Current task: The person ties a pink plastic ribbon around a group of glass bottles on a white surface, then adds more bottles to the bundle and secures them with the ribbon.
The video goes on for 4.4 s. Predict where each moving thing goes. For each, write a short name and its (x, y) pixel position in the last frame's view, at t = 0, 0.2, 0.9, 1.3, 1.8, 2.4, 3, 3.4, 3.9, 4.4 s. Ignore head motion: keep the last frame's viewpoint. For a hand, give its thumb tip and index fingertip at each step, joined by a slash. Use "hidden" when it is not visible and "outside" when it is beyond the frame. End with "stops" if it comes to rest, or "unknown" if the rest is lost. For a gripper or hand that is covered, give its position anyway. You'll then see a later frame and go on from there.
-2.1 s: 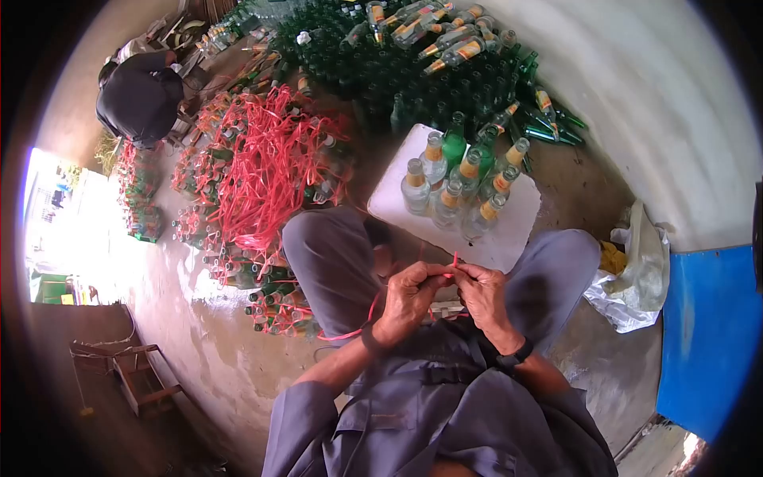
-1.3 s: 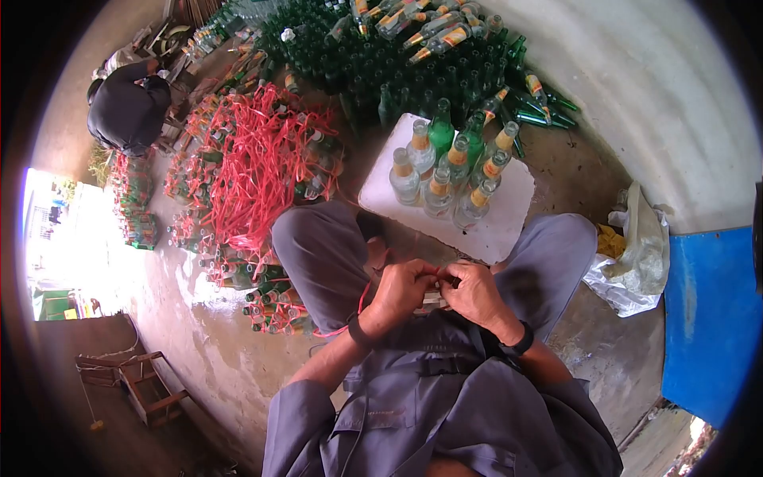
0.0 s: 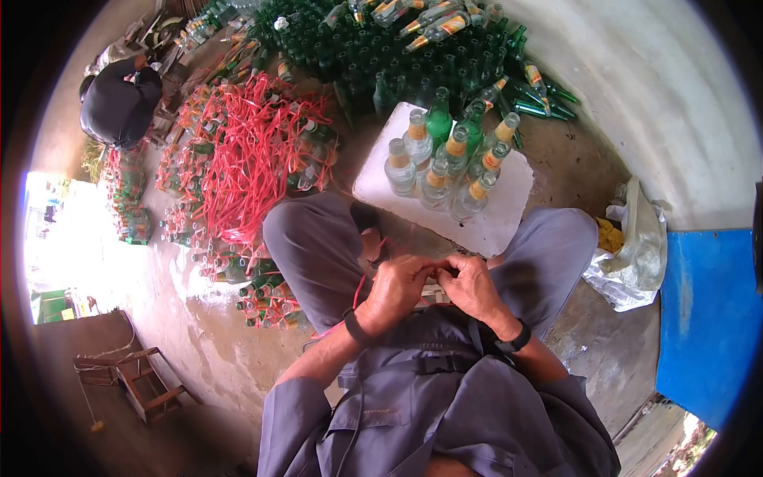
pink plastic ribbon strand: (434, 268) (434, 270) (437, 277) (434, 277) (432, 278) (426, 280) (422, 282) (425, 282) (435, 288) (442, 298)
left hand: (431, 270)/(433, 263) (428, 270)/(430, 266) (429, 276)/(429, 280) (431, 270)/(431, 275) (432, 267)/(429, 274) (425, 253)/(422, 266) (423, 245)/(417, 260) (419, 247)/(415, 261) (443, 279)/(440, 283) (446, 316)/(444, 323)
right hand: (440, 271)/(438, 265) (438, 275)/(437, 275) (438, 278)/(444, 267) (438, 281)/(442, 274) (440, 279)/(443, 278) (439, 287)/(445, 287) (437, 294)/(444, 294) (438, 302)/(440, 298) (443, 311)/(455, 306) (443, 311)/(448, 292)

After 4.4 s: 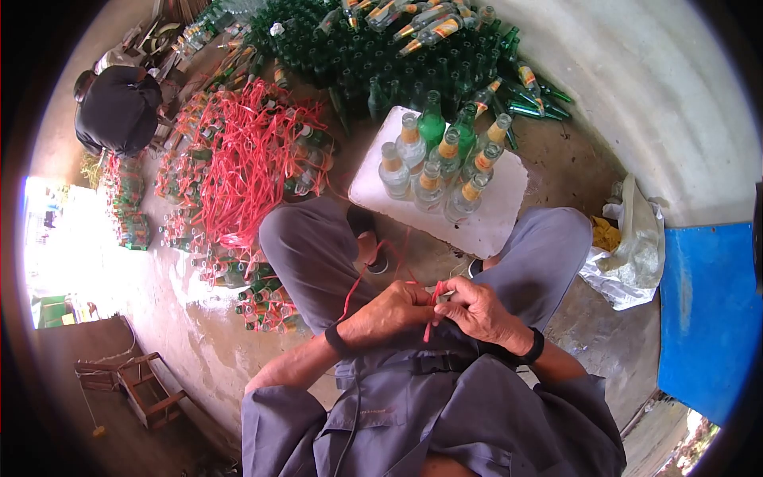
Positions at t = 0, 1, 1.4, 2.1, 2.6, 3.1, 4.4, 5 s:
pink plastic ribbon strand: (435, 298) (452, 302) (454, 312) (414, 231) (442, 270) (410, 196) (409, 194) (397, 264)
left hand: (439, 315)/(438, 322) (441, 311)/(442, 298) (432, 310)/(431, 303) (190, 165)/(190, 159) (426, 287)/(435, 278) (194, 164)/(199, 166) (294, 164)/(293, 161) (310, 205)/(321, 142)
right hand: (436, 310)/(441, 292) (440, 318)/(439, 323) (458, 329)/(460, 336) (525, 265)/(521, 280) (465, 273)/(460, 286) (581, 241)/(570, 251) (512, 234)/(503, 243) (470, 250)/(466, 252)

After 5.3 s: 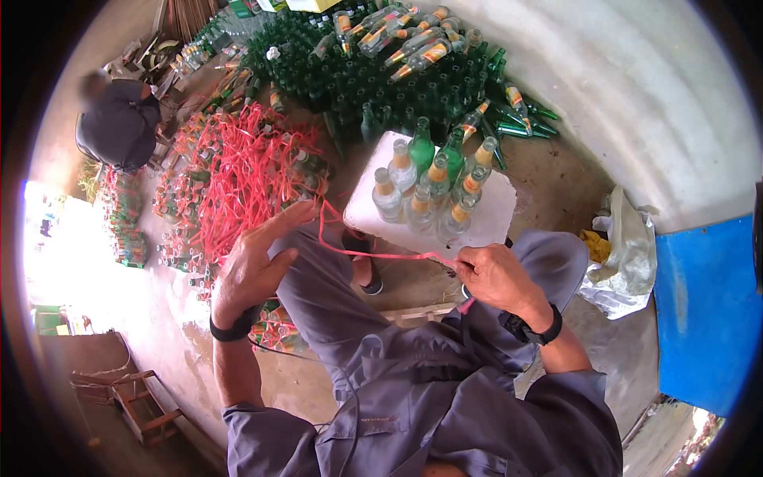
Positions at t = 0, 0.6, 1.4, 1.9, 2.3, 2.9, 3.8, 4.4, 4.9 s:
pink plastic ribbon strand: (384, 255) (415, 238) (447, 117) (441, 136) (442, 138) (441, 138) (437, 140) (490, 183) (482, 207)
left hand: (293, 262)/(308, 203) (363, 237)/(364, 242) (390, 117)/(390, 125) (387, 151)/(389, 158) (378, 169)/(378, 176) (373, 200)/(374, 209) (368, 194)/(374, 199) (384, 180)/(385, 182) (366, 206)/(373, 210)
right hand: (460, 266)/(463, 268) (471, 245)/(468, 247) (511, 141)/(504, 147) (502, 163)/(496, 169) (497, 166)/(492, 174) (493, 169)/(491, 178) (498, 170)/(494, 178) (493, 190)/(492, 197) (487, 224)/(488, 230)

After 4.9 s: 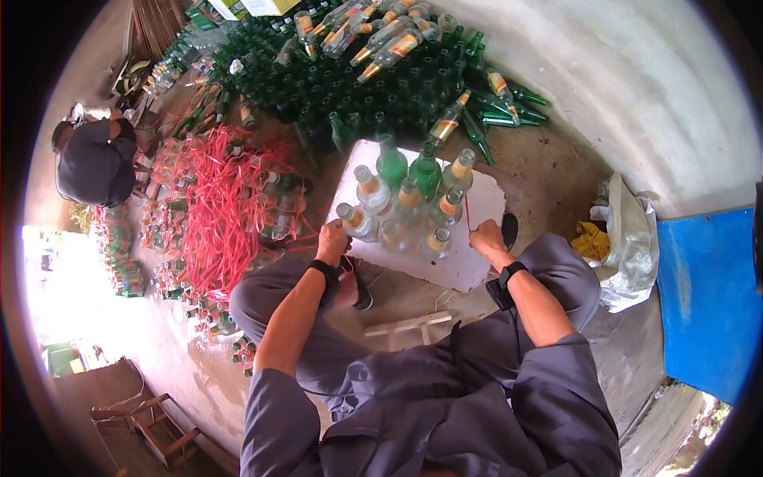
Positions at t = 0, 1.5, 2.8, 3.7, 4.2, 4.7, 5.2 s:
pink plastic ribbon strand: (467, 217) (434, 262) (312, 237) (365, 212) (360, 212) (372, 271) (366, 265)
left hand: (343, 229)/(350, 233) (361, 241)/(364, 235) (360, 209)/(367, 204) (354, 223)/(359, 232) (355, 233)/(360, 237) (358, 237)/(365, 242) (358, 240)/(366, 242)
right hand: (475, 233)/(476, 239) (436, 254)/(440, 264) (432, 270)/(430, 269) (424, 267)/(424, 271) (412, 279)/(412, 279) (384, 270)/(383, 271) (372, 263)/(371, 266)

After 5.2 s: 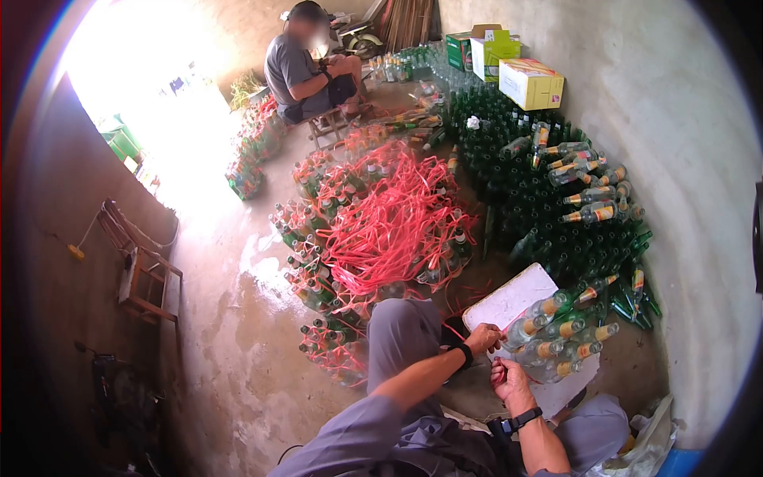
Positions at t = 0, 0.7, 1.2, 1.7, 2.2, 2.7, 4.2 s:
pink plastic ribbon strand: (494, 355) (496, 351) (496, 348) (498, 346) (506, 345) (501, 350) (502, 342)
right hand: (500, 357)/(498, 358) (497, 357)/(495, 358) (500, 355)/(497, 353) (504, 348)/(503, 345) (508, 345)/(507, 344) (505, 354)/(503, 348) (492, 355)/(483, 358)

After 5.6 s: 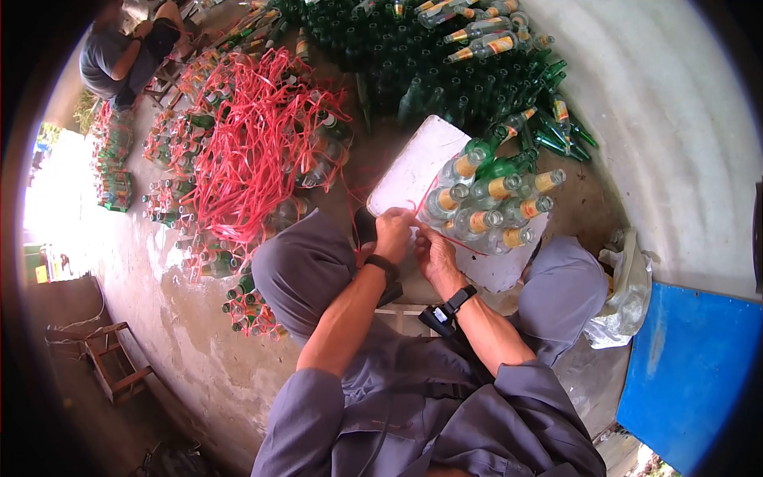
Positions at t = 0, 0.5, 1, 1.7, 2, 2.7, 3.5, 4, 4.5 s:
left hand: (411, 211)/(410, 213) (413, 218)/(415, 216) (418, 223)/(418, 223) (416, 214)/(418, 221) (413, 212)/(421, 222) (412, 217)/(417, 223) (399, 208)/(404, 212) (404, 195)/(410, 200) (407, 188)/(410, 194)
right hand: (422, 224)/(416, 220) (421, 226)/(417, 226) (421, 223)/(420, 223) (425, 226)/(417, 220) (422, 226)/(416, 222) (406, 241)/(400, 249) (422, 231)/(417, 234) (430, 235)/(428, 240) (437, 237)/(438, 240)

